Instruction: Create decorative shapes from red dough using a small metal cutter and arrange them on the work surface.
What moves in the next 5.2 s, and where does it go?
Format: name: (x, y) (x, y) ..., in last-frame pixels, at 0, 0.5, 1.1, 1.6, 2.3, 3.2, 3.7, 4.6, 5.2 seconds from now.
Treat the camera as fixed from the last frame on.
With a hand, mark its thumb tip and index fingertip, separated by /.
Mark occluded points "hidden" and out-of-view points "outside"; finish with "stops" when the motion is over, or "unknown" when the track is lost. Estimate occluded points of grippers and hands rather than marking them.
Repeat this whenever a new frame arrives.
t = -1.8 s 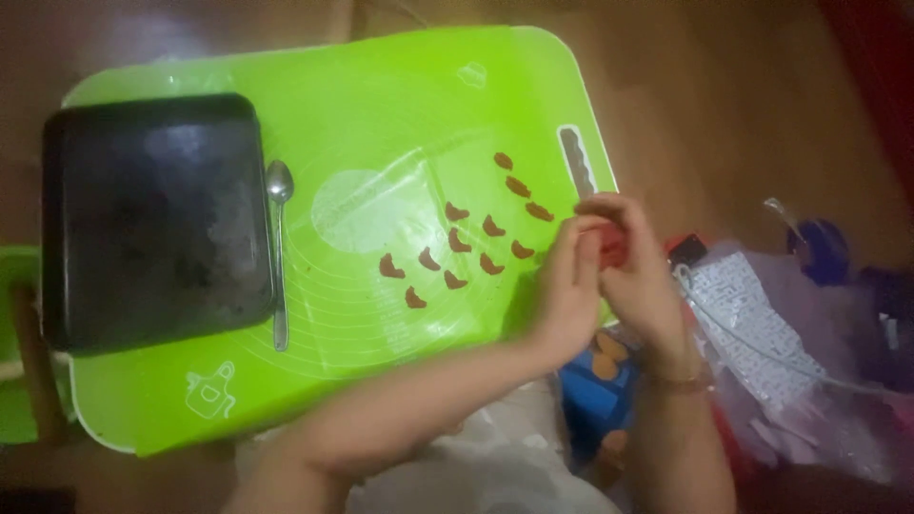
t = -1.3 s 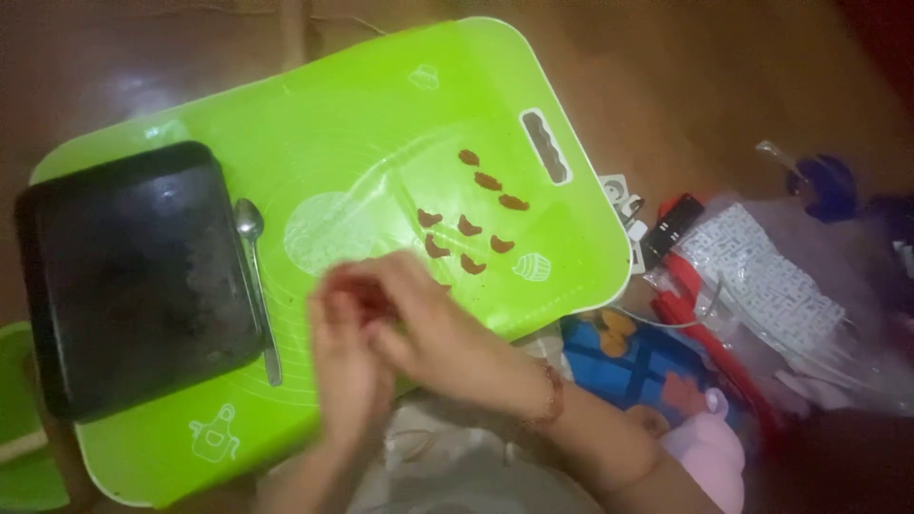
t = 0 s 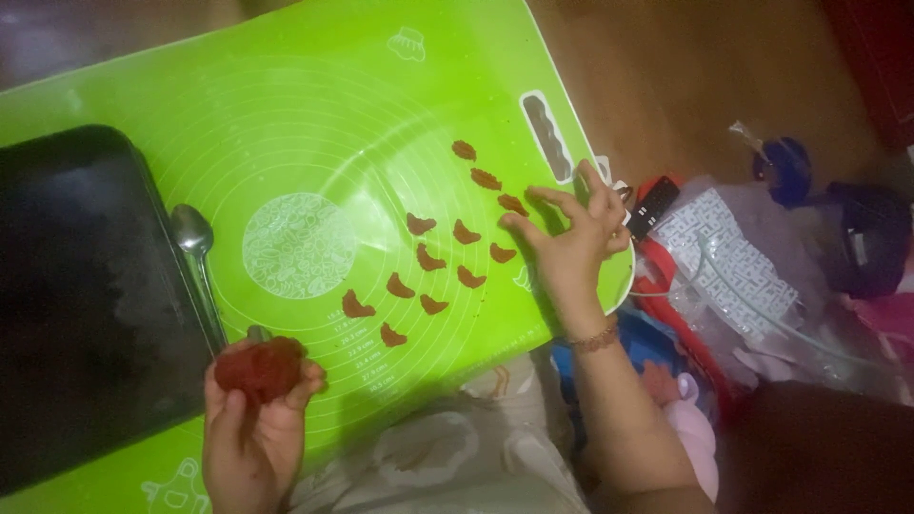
red dough lump with metal piping nozzle: (260, 367) (264, 375) (268, 376) (271, 378) (272, 382) (275, 385) (284, 389) stops
small red dough piece: (513, 204) (509, 206) (518, 209) (518, 208) (515, 205) hidden hidden (520, 185) (520, 185)
small red dough piece: (486, 178) (486, 178) (486, 178) (486, 178) (486, 178) (476, 169) (471, 163) (492, 155) (492, 155)
left hand: (251, 394)/(250, 351) (253, 400)/(258, 360) (254, 400)/(263, 361) (254, 405)/(261, 360) (263, 406)/(270, 366) (265, 410)/(270, 370) (272, 413)/(278, 373) (272, 417)/(283, 375) (267, 421)/(283, 378)
right hand: (505, 209)/(526, 195) (502, 212)/(503, 205) (540, 214)/(537, 198) (523, 218)/(537, 228) (503, 213)/(500, 204) (490, 189)/(500, 189) (487, 194)/(487, 178) (538, 138)/(537, 125) (471, 171)/(491, 176)

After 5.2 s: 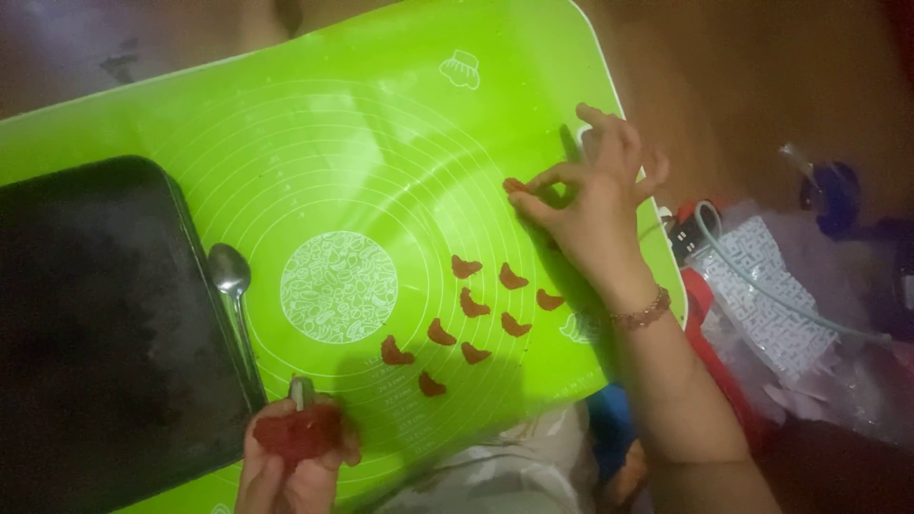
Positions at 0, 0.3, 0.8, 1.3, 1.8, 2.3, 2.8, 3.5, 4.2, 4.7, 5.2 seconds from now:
red dough lump with metal piping nozzle: (299, 430) (301, 432) (303, 434) (305, 436) (326, 412) (339, 410) (374, 412) (405, 381) (434, 378) (429, 369) (443, 382)
small red dough piece: (514, 187) (514, 183) (515, 182) (513, 184) (531, 152) stops
left hand: (279, 459)/(296, 409) (285, 460)/(298, 410) (288, 461)/(300, 412) (288, 465)/(300, 415) (349, 457)/(322, 375) (363, 410)/(353, 375) (374, 422)/(386, 367) (372, 386)/(396, 326) (417, 377)/(437, 311) (386, 391)/(412, 306) (436, 403)/(448, 336)
right hand: (508, 193)/(529, 199) (508, 184)/(529, 198) (507, 189)/(514, 183) (507, 192)/(506, 187) (510, 372)/(460, 353) (379, 463)/(368, 447) (409, 468)/(406, 447) (438, 383)/(421, 362) (451, 366)/(428, 337) (433, 400)/(428, 388) (465, 368)/(467, 366)

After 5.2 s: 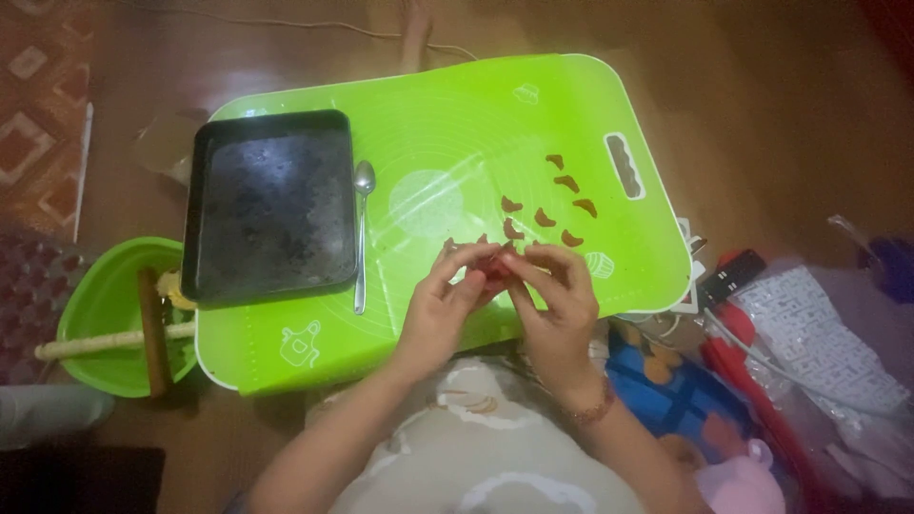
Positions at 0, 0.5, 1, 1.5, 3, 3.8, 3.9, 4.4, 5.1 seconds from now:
red dough lump with metal piping nozzle: (490, 271) (471, 279) (614, 275) (617, 299) (655, 283) (637, 321) (633, 309) (624, 298) (608, 305)
small red dough piece: hidden hidden hidden hidden (604, 253) (601, 234) stops
small red dough piece: hidden hidden hidden hidden hidden hidden (595, 287) (577, 278) (580, 266)
left hand: (483, 273)/(497, 248) (434, 270)/(462, 252) (613, 285)/(616, 251) (627, 314)/(636, 284) (687, 302)/(649, 267) (632, 315)/(645, 295) (645, 328)/(633, 301) (647, 318)/(629, 288) (608, 301)/(623, 292)
right hand: (504, 274)/(505, 255) (483, 313)/(480, 273) (619, 303)/(639, 272) (615, 321)/(655, 289) (635, 293)/(654, 279) (622, 320)/(632, 293) (618, 311)/(621, 289) (610, 287)/(610, 295) (599, 312)/(600, 267)

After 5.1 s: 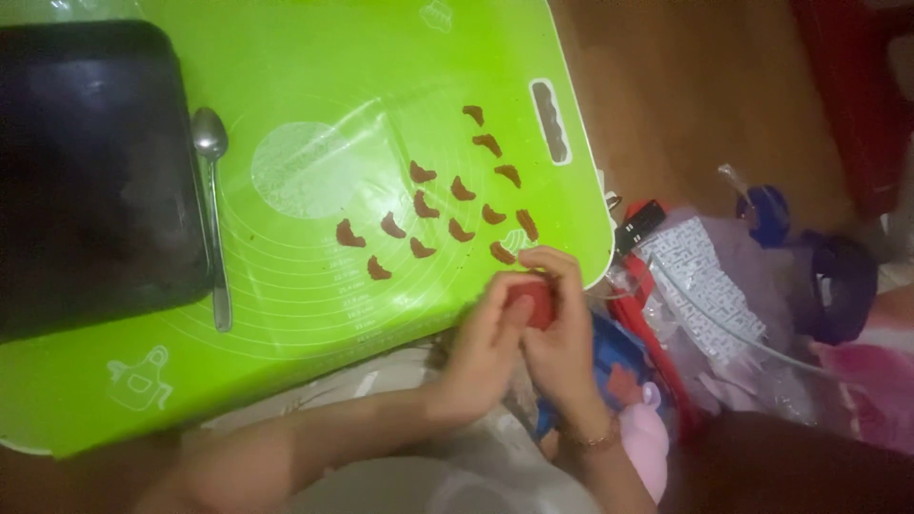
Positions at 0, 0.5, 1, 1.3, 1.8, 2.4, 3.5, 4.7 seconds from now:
red dough lump with metal piping nozzle: (528, 303) (373, 316) (247, 308) (251, 305) (251, 309) (245, 311) (260, 301) (273, 295)
left hand: (529, 300)/(545, 287) (383, 334)/(379, 292) (262, 304)/(251, 287) (266, 304)/(260, 286) (262, 311)/(259, 290) (255, 315)/(255, 293) (266, 303)/(259, 289) (275, 297)/(282, 276)
right hand: (518, 308)/(521, 261) (449, 297)/(442, 266) (517, 246)/(536, 239) (519, 237)/(525, 236) (511, 222)/(514, 217) (522, 222)/(533, 202) (493, 268)/(506, 241) (498, 233)/(501, 243)

